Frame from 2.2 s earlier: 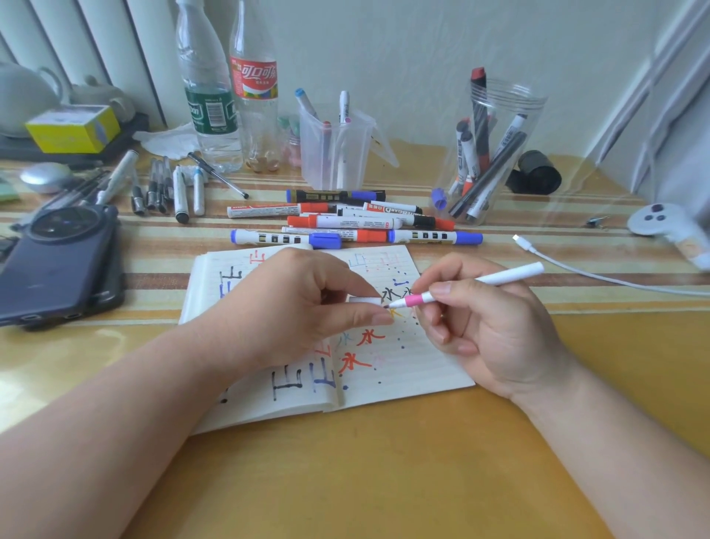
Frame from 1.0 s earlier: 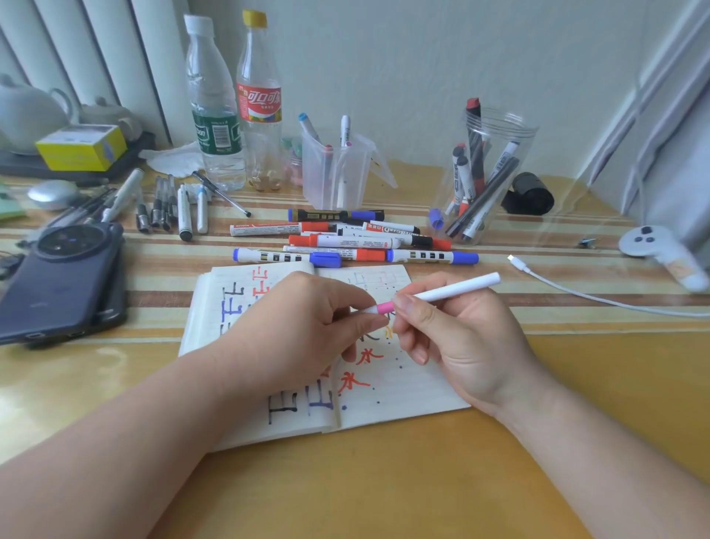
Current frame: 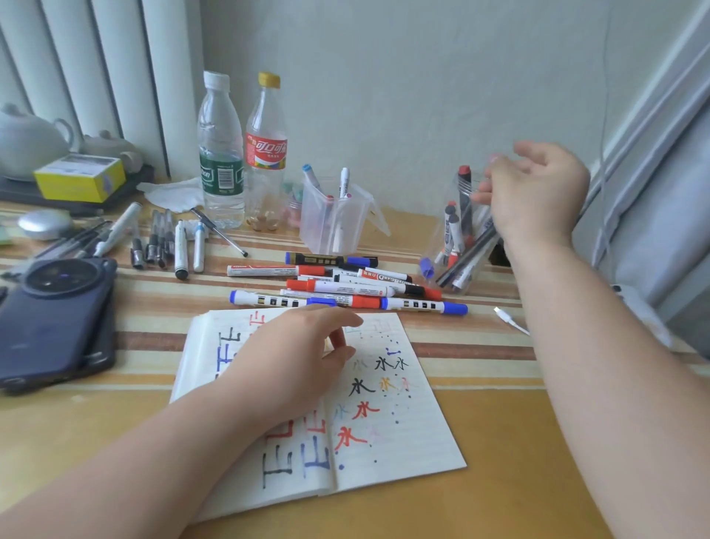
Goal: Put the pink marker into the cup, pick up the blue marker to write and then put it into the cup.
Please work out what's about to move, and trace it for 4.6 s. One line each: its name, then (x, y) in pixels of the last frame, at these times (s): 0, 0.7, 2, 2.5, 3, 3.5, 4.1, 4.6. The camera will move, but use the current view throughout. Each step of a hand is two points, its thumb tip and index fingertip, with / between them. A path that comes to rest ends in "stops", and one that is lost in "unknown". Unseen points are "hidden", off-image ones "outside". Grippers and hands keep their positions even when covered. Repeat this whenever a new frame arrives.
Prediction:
white marker with blue cap and gold label: (424, 306) (417, 306) (387, 307) (445, 289) (457, 378) (458, 389) stops
left hand: (351, 338)/(365, 309) (354, 342)/(359, 325) (366, 326)/(358, 340) (363, 313)/(370, 321) (372, 314)/(383, 357) (375, 316)/(383, 356) (375, 316)/(386, 351) (376, 316)/(387, 349)
right hand: (498, 158)/(510, 147) (410, 320)/(415, 305) (359, 309)/(373, 314) (421, 286)/(434, 295) (423, 401)/(416, 392) (420, 410)/(425, 410) (423, 423)/(428, 428) (408, 412)/(421, 417)

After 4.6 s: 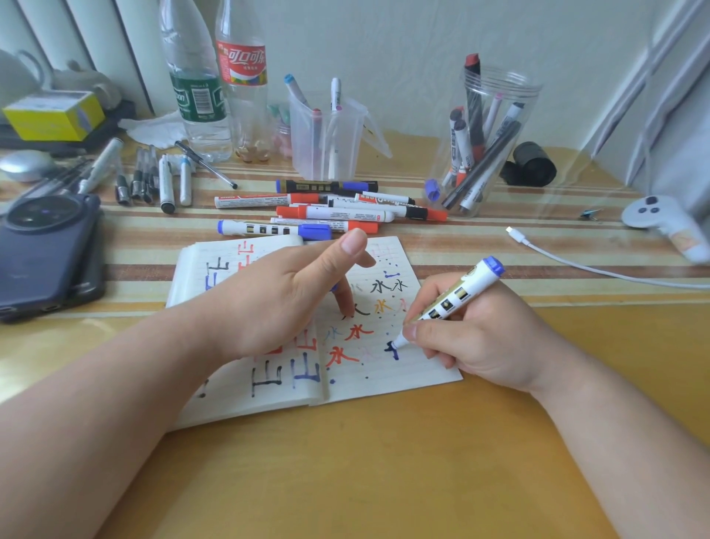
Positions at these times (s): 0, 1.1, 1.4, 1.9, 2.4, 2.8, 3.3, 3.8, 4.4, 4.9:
white marker with blue cap and gold label: (448, 302) (455, 296) (474, 271) (456, 274) (418, 280) (421, 279) (386, 225) outside (490, 131) (490, 131)
left hand: (356, 221)/(378, 265) (360, 228)/(380, 268) (340, 281)/(375, 260) (360, 301)/(389, 250) (388, 298)/(373, 295) (392, 294)/(359, 306) (398, 270)/(391, 234) (379, 261)/(363, 195) (375, 266)/(368, 261) (332, 273)/(335, 259)
right hand: (401, 327)/(414, 331) (425, 328)/(432, 334) (431, 295)/(433, 294) (435, 275)/(411, 274) (414, 288)/(409, 280) (411, 287)/(418, 289) (384, 215)/(389, 223) outside (370, 181)/(360, 181) (327, 237)/(318, 237)

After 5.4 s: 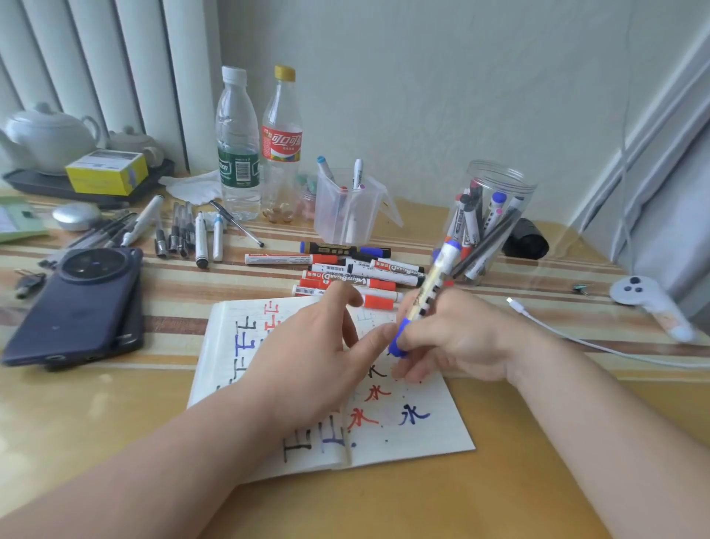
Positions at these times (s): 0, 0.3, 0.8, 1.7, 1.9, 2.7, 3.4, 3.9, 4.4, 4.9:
white marker with blue cap and gold label: (426, 298) (417, 331) (425, 322) (511, 373) (503, 377) (502, 385) (499, 382) (499, 372) (500, 369) (502, 366)
left hand: (397, 322)/(366, 302) (413, 350)/(395, 321) (408, 342)/(397, 348) (411, 343)/(431, 304) (421, 349)/(437, 312) (419, 343)/(435, 311) (422, 348)/(434, 310) (424, 350)/(435, 311) (424, 348)/(436, 311) (373, 361)/(417, 305)
right hand: (393, 349)/(397, 340) (396, 365)/(369, 344) (403, 326)/(405, 326) (470, 393)/(470, 388) (455, 391)/(469, 392) (465, 406)/(472, 409) (455, 399)/(464, 399) (458, 385)/(469, 391) (470, 395)/(477, 396) (479, 367)/(458, 359)

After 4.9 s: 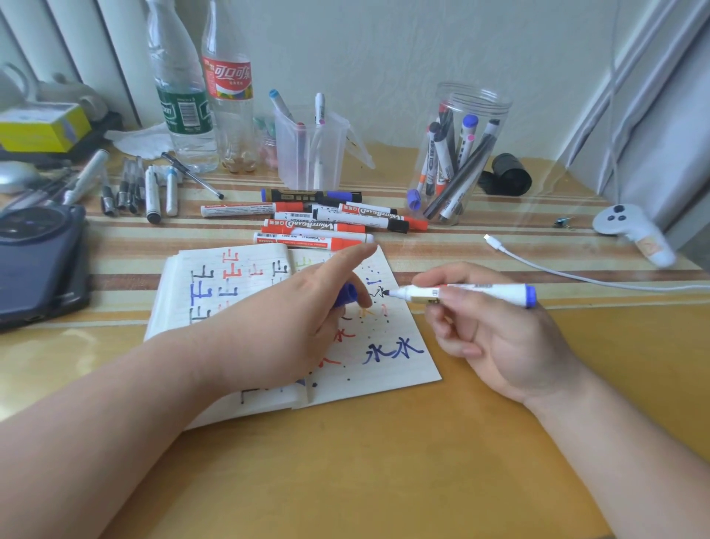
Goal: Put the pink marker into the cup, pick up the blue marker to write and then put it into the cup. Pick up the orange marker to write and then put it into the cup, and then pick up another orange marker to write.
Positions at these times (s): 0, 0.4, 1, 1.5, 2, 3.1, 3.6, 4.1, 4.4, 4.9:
white marker with blue cap and gold label: (464, 295) (455, 297) (413, 302) (409, 319) (390, 228) (453, 121) stops
orange marker with fine-print label: (307, 241) (307, 241) (307, 241) (307, 241) (307, 241) (307, 241) (313, 247) (373, 242) (370, 253) (401, 226)
left hand: (333, 302)/(376, 240) (351, 304)/(385, 222) (391, 317)/(368, 307) (389, 282)/(351, 326) (369, 255)/(366, 258) (352, 276)/(334, 295) (298, 281)/(307, 292) (344, 277)/(331, 285) (340, 267)/(348, 273) (322, 236)/(359, 255)
right hand: (440, 297)/(417, 290) (452, 300)/(435, 294) (433, 308)/(433, 291) (412, 321)/(430, 319) (406, 213)/(395, 210) (346, 224)/(338, 222) (337, 250)/(341, 246) (328, 262)/(334, 262) (333, 261)/(344, 254) (396, 222)/(389, 233)

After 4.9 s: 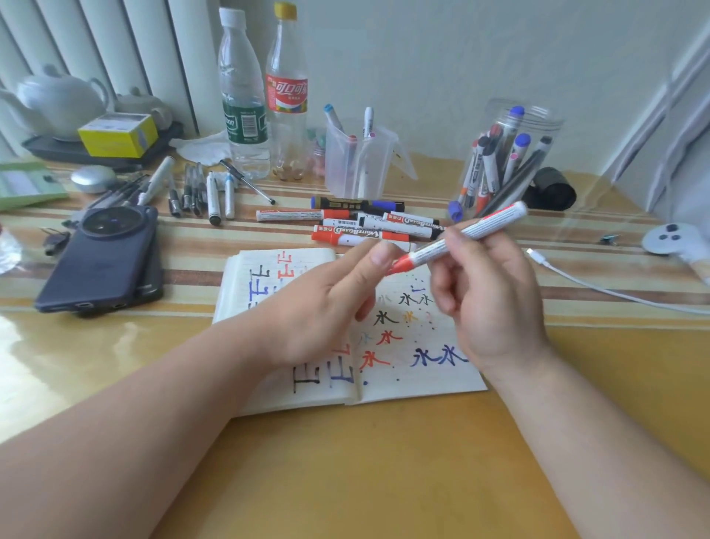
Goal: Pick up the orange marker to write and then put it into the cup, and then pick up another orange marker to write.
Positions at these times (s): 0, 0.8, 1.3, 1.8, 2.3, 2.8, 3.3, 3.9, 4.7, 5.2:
orange marker with fine-print label: (459, 238) (448, 336) (439, 342) (436, 343) (440, 341) (440, 341) (472, 321) (465, 337) (470, 328) (472, 331)
left hand: (389, 245)/(415, 264) (393, 245)/(415, 274) (391, 243)/(412, 285) (394, 243)/(412, 282) (393, 245)/(415, 273) (395, 246)/(413, 272) (397, 253)/(418, 287) (402, 260)/(426, 290) (403, 257)/(415, 306) (408, 259)/(419, 303)
right hand: (453, 234)/(444, 244) (405, 354)/(406, 359) (390, 357)/(403, 368) (392, 365)/(398, 369) (394, 364)/(402, 371) (396, 364)/(406, 370) (434, 348)/(437, 353) (424, 367)/(432, 373) (430, 351)/(436, 358) (437, 360)/(448, 365)

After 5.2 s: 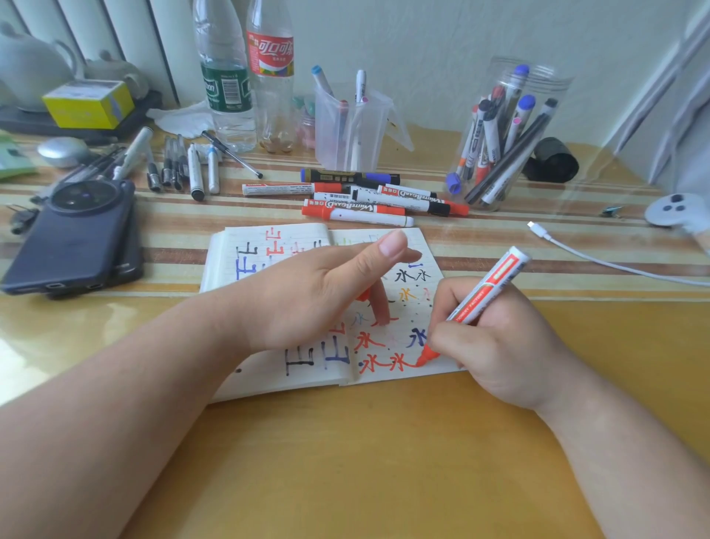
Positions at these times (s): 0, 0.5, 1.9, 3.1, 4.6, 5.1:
orange marker with fine-print label: (474, 304) (494, 294) (498, 281) (451, 268) (514, 77) (514, 77)
white marker with orange-red cap: (357, 216) (357, 216) (357, 216) (357, 216) (356, 212) (374, 179)
left hand: (404, 226)/(416, 278) (381, 303)/(429, 260) (373, 299)/(422, 258) (406, 279)/(396, 291) (375, 241)/(373, 258) (363, 228)/(371, 234)
right hand: (435, 337)/(447, 342) (453, 326)/(455, 329) (448, 293)/(445, 283) (438, 254)/(449, 279) (384, 217)/(370, 216) (400, 209)/(407, 205)

